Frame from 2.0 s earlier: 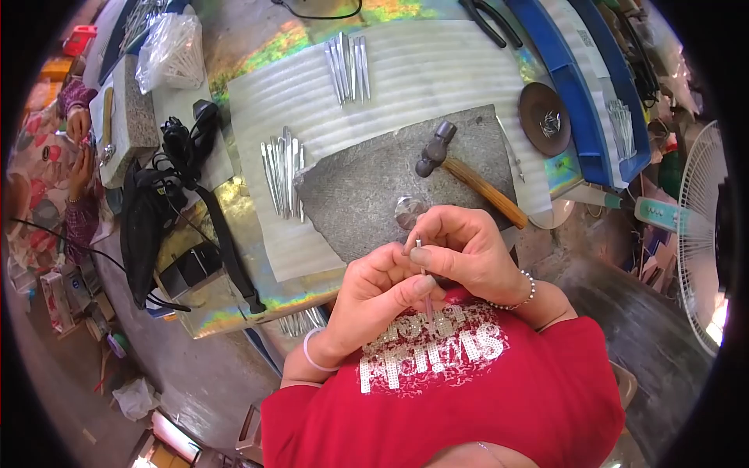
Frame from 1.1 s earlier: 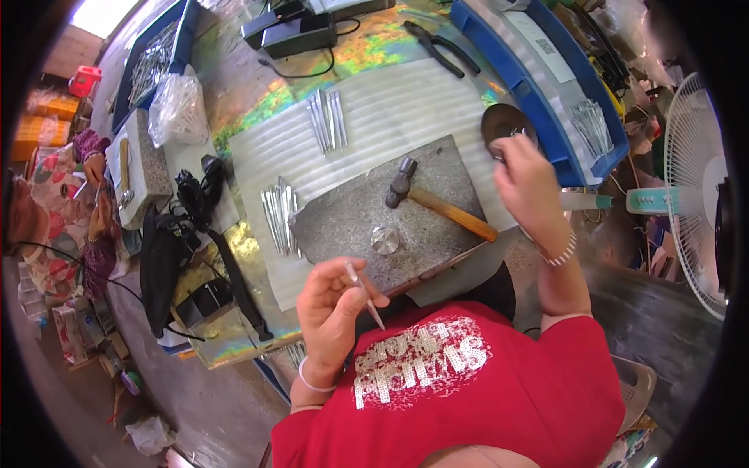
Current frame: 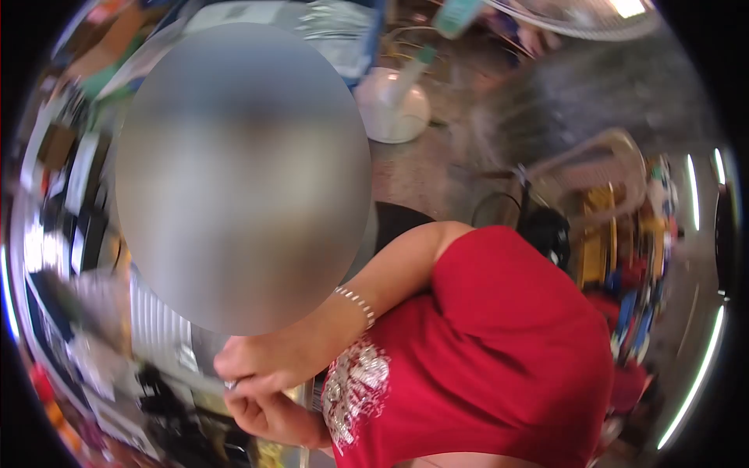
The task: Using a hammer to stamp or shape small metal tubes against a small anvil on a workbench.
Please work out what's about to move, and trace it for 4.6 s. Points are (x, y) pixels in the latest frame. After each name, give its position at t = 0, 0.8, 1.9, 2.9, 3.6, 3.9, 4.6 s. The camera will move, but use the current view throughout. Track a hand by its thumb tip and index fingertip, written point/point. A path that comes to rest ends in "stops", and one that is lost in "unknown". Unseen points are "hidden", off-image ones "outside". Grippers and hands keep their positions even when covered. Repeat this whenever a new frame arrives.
slim silver metal tube: (232, 385) hidden (291, 363) (294, 352) (328, 330) (329, 332) (273, 372)
thin pointed metal tool: hidden hidden (290, 353) (308, 333) (339, 314) (337, 319) (285, 173)
left hand: (250, 381)/(253, 383) (244, 361)/(232, 350) (284, 347)/(287, 352) (284, 325)/(285, 344) (320, 313)/(322, 311) (319, 318)/(321, 315) (293, 369)/(255, 362)
right hand: (246, 393)/(252, 367) (239, 375)/(246, 354) (252, 335)/(262, 332) (256, 301)/(268, 303) (286, 281)/(303, 283) (284, 292)/(302, 292) (232, 166)/(243, 161)

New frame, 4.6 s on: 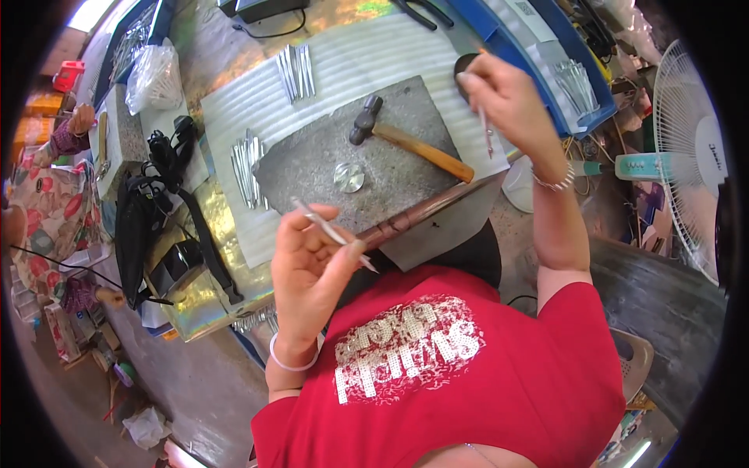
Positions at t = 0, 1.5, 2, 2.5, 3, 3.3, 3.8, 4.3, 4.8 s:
wooden-handled ball-peen hammer: (406, 140) (372, 155) (375, 154) (378, 151) (406, 193) (389, 163) (427, 196) (445, 198) (388, 132)
slim silver metal tube: (335, 234) (298, 205) (298, 199) (300, 196) (347, 200) (377, 204) (372, 193) (369, 196) (279, 198)
thin pointed metal tool: (483, 121) (444, 112) stops
left hand: (356, 247)/(328, 211) (331, 198)/(324, 190) (328, 193)/(323, 185) (328, 190)/(327, 187) (360, 215)/(357, 184) (359, 207)/(361, 189) (358, 199)/(358, 185) (352, 199)/(354, 188) (293, 201)/(308, 195)
right hand: (466, 77)/(470, 84) (374, 186)/(363, 162) (378, 176)/(364, 162) (377, 173)/(366, 158) (384, 226)/(371, 194) (404, 203)/(382, 154) (453, 221)/(416, 173) (472, 221)/(432, 167) (409, 148)/(391, 119)

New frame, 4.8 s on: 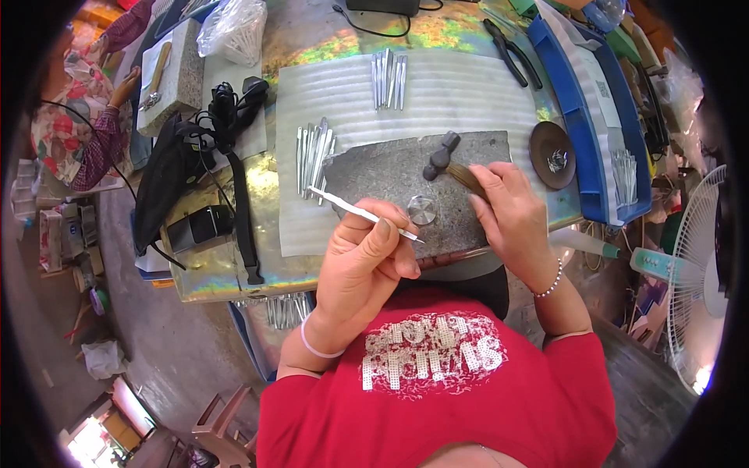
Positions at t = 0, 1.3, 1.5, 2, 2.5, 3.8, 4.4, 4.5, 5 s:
slim silver metal tube: (365, 214) (438, 273) (437, 273) (435, 269) (432, 265) (438, 269) (436, 265) (430, 252) (348, 132)
left hand: (380, 223)/(394, 221) (440, 280)/(438, 269) (436, 281)/(438, 270) (435, 268)/(437, 265) (432, 264)/(436, 253) (437, 265)/(447, 256) (436, 262)/(446, 256) (428, 257)/(439, 248) (347, 116)/(359, 115)
right hand: (479, 199)/(475, 168) (443, 239)/(439, 238) (439, 238)/(435, 236) (433, 234)/(430, 231) (433, 225)/(429, 224) (436, 229)/(430, 228) (436, 220)/(428, 221) (441, 212)/(432, 215) (433, 236)/(431, 209)

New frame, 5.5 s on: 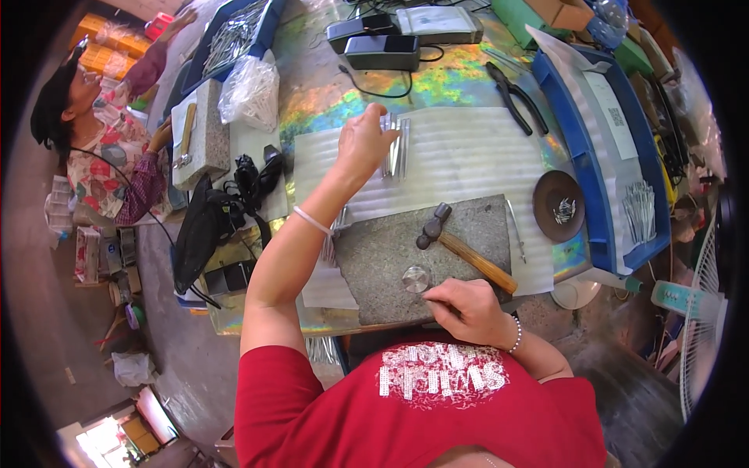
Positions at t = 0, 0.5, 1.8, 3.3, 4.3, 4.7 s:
wooden-handled ball-peen hammer: (463, 252) (463, 252) (393, 170) (419, 194) (433, 216) (434, 218)
slim silver metal tube: hidden (320, 224) hidden (366, 273) (351, 270) (345, 269)
left hand: (396, 133)/(381, 117) (313, 225)/(312, 208) (340, 224)/(325, 202) (370, 276)/(357, 259) (355, 269)/(341, 251) (359, 273)/(344, 258)
right hand: (433, 306)/(431, 297) (431, 311)/(431, 304) (387, 184)/(394, 170) (408, 217)/(412, 201) (424, 241)/(430, 219) (424, 243)/(431, 223)

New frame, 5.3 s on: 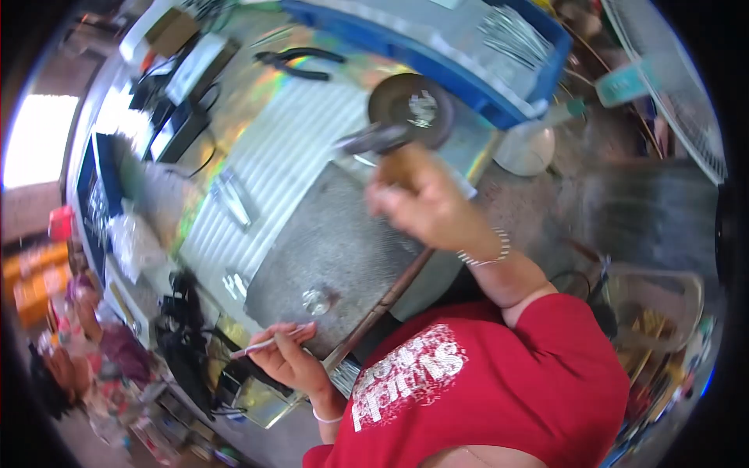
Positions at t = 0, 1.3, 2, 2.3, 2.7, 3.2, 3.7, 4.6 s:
wooden-handled ball-peen hammer: (394, 166) (429, 76) (347, 253) (340, 305) (353, 301) (348, 338) (328, 289) (324, 285)
slim silver metal tube: (270, 342) (275, 351) (289, 337) (301, 337) (305, 337) (303, 337) (275, 362) (281, 339)
tiny metal pin: hidden hidden (339, 302) (331, 339) (337, 332) (326, 333) hidden hidden
left hand: (276, 330)/(270, 328) (280, 343)/(269, 334) (305, 340)/(309, 325) (305, 344)/(313, 329) (307, 340)/(316, 328) (310, 335)/(315, 324) (282, 363)/(286, 354) (306, 327)/(303, 323)
right hand: (381, 195)/(375, 181) (417, 98)/(419, 101) (347, 292)/(341, 284) (333, 340)/(333, 334) (338, 337)/(338, 325) (332, 341)/(320, 332) (342, 307)/(308, 281) (335, 307)/(312, 283)

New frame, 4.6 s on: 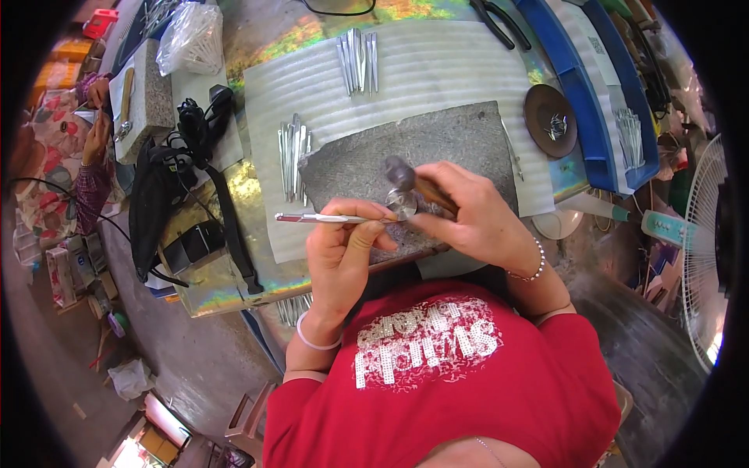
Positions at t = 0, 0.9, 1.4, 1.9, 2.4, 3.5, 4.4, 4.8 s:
wooden-handled ball-peen hammer: (428, 192) (457, 193) (457, 192) (457, 192) (432, 278) (464, 288) (482, 326) (480, 184)
slim silver metal tube: (335, 219) (350, 220) (350, 216) (388, 252) hidden (415, 221) (421, 221) (329, 204)
left hand: (376, 222)/(376, 215) (388, 216)/(390, 209) (388, 214)/(390, 209) (394, 224)/(403, 216) (413, 237)/(419, 216) (410, 228)/(409, 217) (407, 221)/(410, 216) (359, 213)/(371, 214)
right hand: (422, 220)/(417, 182) (443, 213)/(440, 192) (442, 212)/(439, 192) (441, 212)/(441, 191) (434, 274)/(426, 248) (501, 296)/(484, 250) (521, 320)/(519, 276) (494, 200)/(488, 158)

